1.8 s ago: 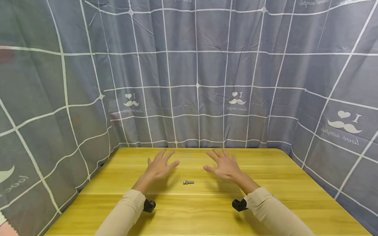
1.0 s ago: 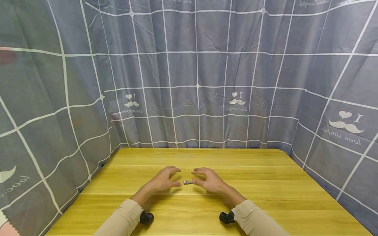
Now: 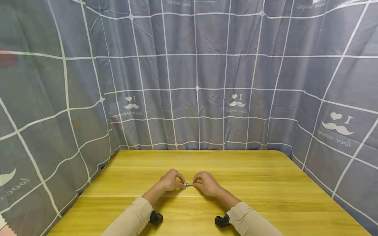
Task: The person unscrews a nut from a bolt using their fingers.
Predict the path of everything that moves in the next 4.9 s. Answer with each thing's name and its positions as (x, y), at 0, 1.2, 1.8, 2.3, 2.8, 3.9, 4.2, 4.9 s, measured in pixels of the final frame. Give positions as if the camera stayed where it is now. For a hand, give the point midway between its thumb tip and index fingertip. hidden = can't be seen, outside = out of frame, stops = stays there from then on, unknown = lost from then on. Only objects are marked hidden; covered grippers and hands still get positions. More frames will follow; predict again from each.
silver metal bolt: (189, 185) (192, 169) (197, 156) (201, 148) stops
small silver hex nut: (187, 185) (190, 169) (195, 156) (199, 148) stops
left hand: (183, 187) (187, 170) (192, 157) (196, 149) stops
right hand: (191, 186) (194, 169) (200, 157) (203, 148) (198, 149) (196, 149) (197, 146) (195, 150)

